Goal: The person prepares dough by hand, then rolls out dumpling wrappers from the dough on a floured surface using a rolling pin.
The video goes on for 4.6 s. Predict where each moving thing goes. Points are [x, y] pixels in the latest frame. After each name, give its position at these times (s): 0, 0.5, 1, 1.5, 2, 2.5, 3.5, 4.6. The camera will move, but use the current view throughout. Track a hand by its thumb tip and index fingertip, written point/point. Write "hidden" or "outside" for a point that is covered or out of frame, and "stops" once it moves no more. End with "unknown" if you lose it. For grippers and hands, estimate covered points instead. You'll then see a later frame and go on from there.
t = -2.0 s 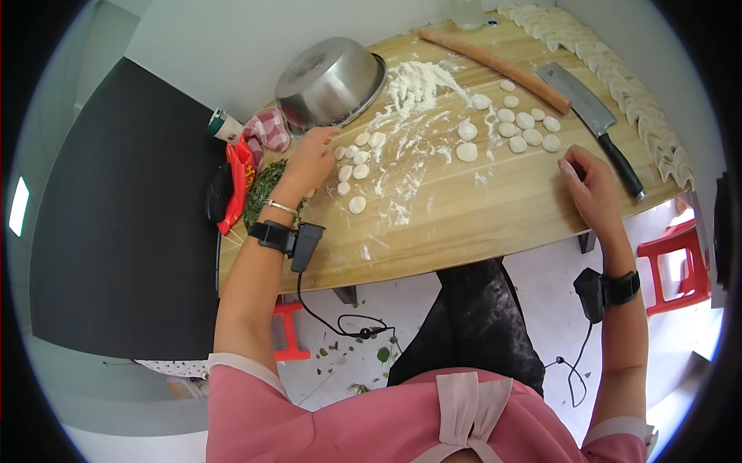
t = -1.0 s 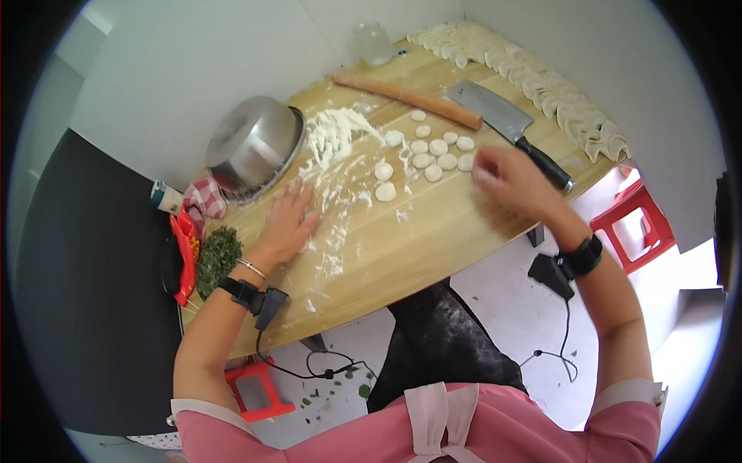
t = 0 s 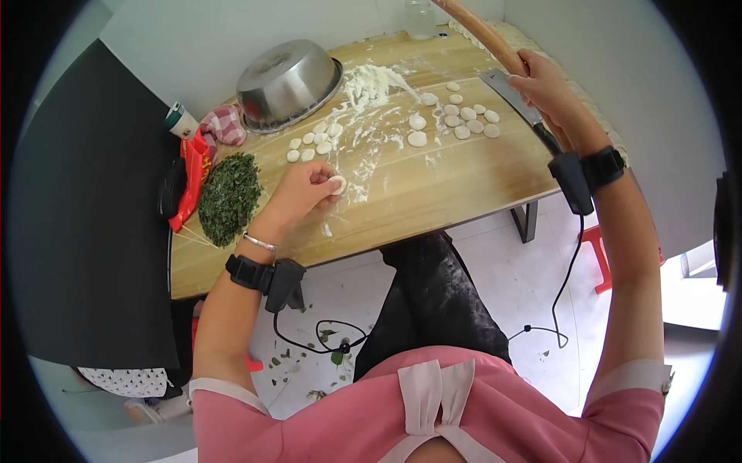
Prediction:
wooden rolling pin: [492, 41] [430, 211] [396, 218] [377, 205] [373, 197] [376, 208] [371, 193] [375, 211]
round white dough piece: [337, 184] [361, 204] [356, 208] [346, 197] [344, 202] [342, 206] [335, 195] [339, 209]
left hand: [340, 185]/[335, 186] [294, 148]/[297, 147] [354, 208]/[348, 195] [344, 197]/[338, 198] [342, 196]/[338, 193] [337, 204]/[333, 199] [331, 203]/[327, 201] [337, 204]/[330, 203]
right hand: [506, 79]/[507, 73] [467, 214]/[465, 192] [403, 230]/[398, 213] [349, 197]/[355, 164] [341, 182]/[343, 149] [355, 200]/[356, 164] [341, 177]/[349, 145] [355, 213]/[355, 175]

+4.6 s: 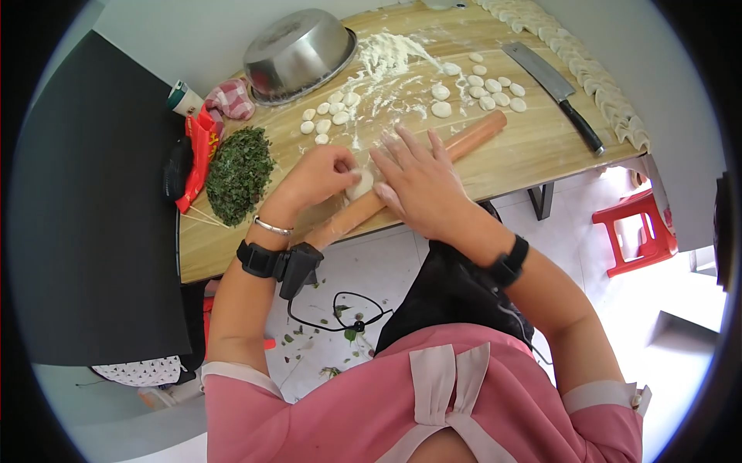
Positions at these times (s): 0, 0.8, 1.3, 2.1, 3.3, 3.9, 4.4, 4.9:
wooden rolling pin: [400, 185] [395, 176] [394, 173] [396, 186] [386, 166] [385, 168] [397, 195] [386, 164]
round white dough piece: [359, 183] [356, 177] [351, 176] [353, 187] [349, 168] [347, 178] [346, 186] [341, 170]
left hand: [358, 178]/[350, 176] [356, 181]/[349, 175] [351, 170]/[345, 173] [349, 177]/[339, 189] [348, 173]/[343, 174] [341, 177]/[336, 183] [342, 186]/[334, 184] [341, 176]/[334, 178]
right hand: [378, 187]/[378, 147] [366, 168]/[371, 126] [363, 161]/[372, 123] [373, 185]/[379, 140] [355, 154]/[364, 120] [357, 157]/[368, 120] [387, 207]/[398, 157] [349, 153]/[364, 116]

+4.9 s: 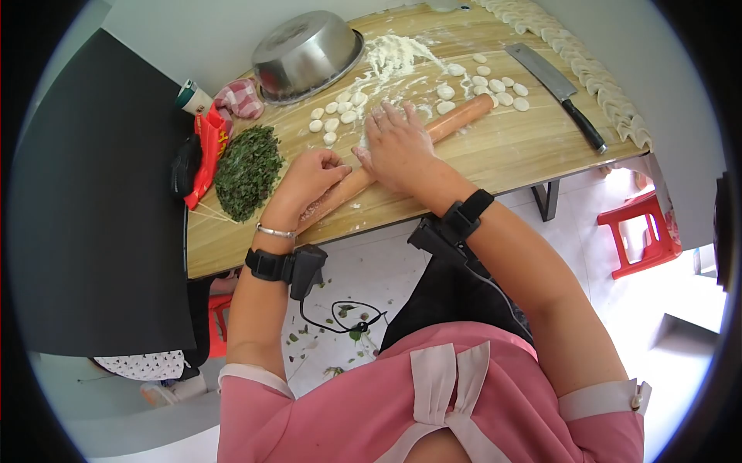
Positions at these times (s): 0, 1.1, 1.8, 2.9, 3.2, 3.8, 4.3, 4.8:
wooden rolling pin: [392, 161] [395, 172] [385, 159] [392, 169] [405, 187] [384, 161] [398, 183] [389, 173]
round white dough piece: [348, 167] [355, 175] hidden [353, 176] [352, 184] [347, 164] [349, 188] [349, 177]
right hand: [356, 150]/[371, 115] [370, 165]/[381, 127] [352, 146]/[363, 113] [362, 166]/[373, 126] [391, 203]/[399, 155] [350, 149]/[362, 116] [380, 191]/[391, 145] [364, 168]/[377, 127]

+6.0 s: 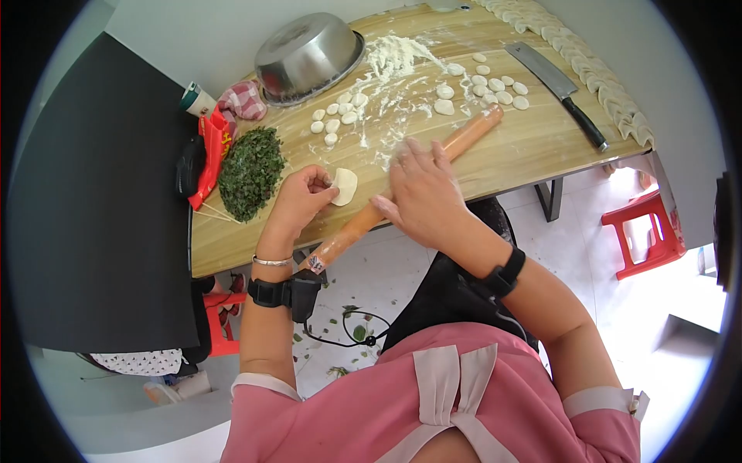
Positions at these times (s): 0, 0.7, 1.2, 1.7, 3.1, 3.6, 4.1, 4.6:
wooden rolling pin: [403, 189] [388, 176] [402, 193] [378, 164] [400, 191] [397, 189] [378, 160] [402, 193]
left hand: [336, 189]/[333, 183] [335, 180]/[330, 175] [351, 178]/[354, 177] [343, 168]/[344, 173] [335, 171]/[335, 167] [340, 187]/[339, 180] [336, 175]/[333, 174] [338, 174]/[337, 168]
right hand: [377, 197]/[397, 161] [345, 171]/[353, 133] [378, 214]/[382, 165] [342, 149]/[356, 120] [388, 210]/[396, 159] [380, 201]/[393, 154] [335, 146]/[350, 119] [386, 212]/[394, 159]

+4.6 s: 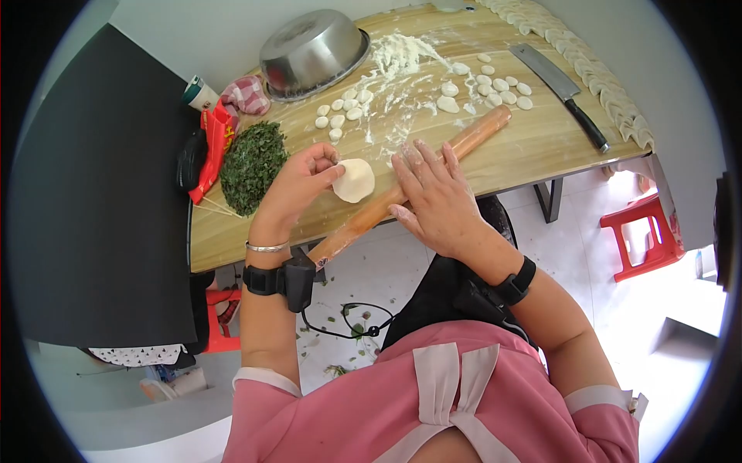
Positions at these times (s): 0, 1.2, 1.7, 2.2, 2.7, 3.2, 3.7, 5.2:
wooden rolling pin: [408, 189] [405, 185] [406, 185] [406, 184] [406, 183] hidden hidden [399, 176]
round white dough piece: [354, 179] [362, 199] [370, 191] [360, 192] [356, 195] [359, 191] [338, 175] [349, 186]
left hand: [344, 168]/[343, 162] [343, 175]/[347, 179] [362, 200]/[377, 182] [354, 187]/[354, 190] [339, 179]/[337, 174] [344, 193]/[336, 189] [341, 171]/[338, 158] [340, 175]/[339, 177]

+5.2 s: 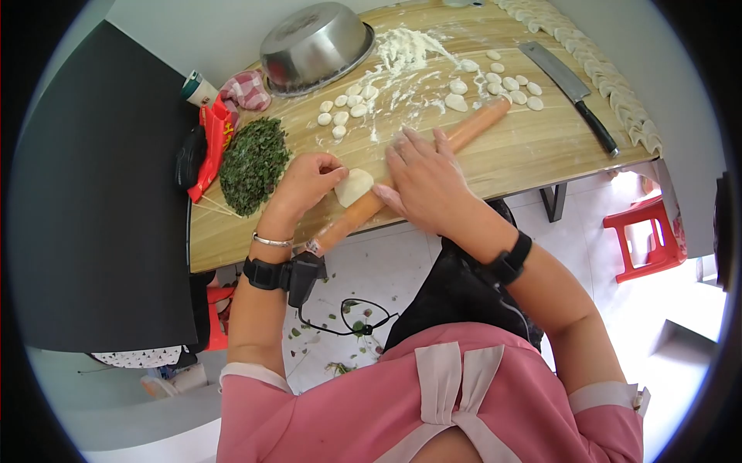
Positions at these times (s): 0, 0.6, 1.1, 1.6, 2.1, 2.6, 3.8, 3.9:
wooden rolling pin: [406, 177] [399, 179] [390, 164] [409, 190] [395, 179] [425, 178] [437, 166] [435, 168]
round white dough piece: [354, 186] [352, 186] [341, 179] [342, 182] [342, 183] [288, 107] [308, 103] [308, 103]
left hand: [345, 175]/[342, 177] [343, 179]/[337, 179] [338, 174]/[335, 163] [337, 174]/[335, 171] [339, 177]/[339, 175] [282, 102]/[282, 100] [373, 62]/[368, 62] [354, 79]/[349, 82]
right hand: [378, 186]/[393, 145] [376, 179]/[380, 139] [354, 156]/[366, 123] [393, 210]/[399, 164] [371, 178]/[376, 142] [403, 211]/[402, 163] [403, 214]/[403, 172] [402, 212]/[404, 169]

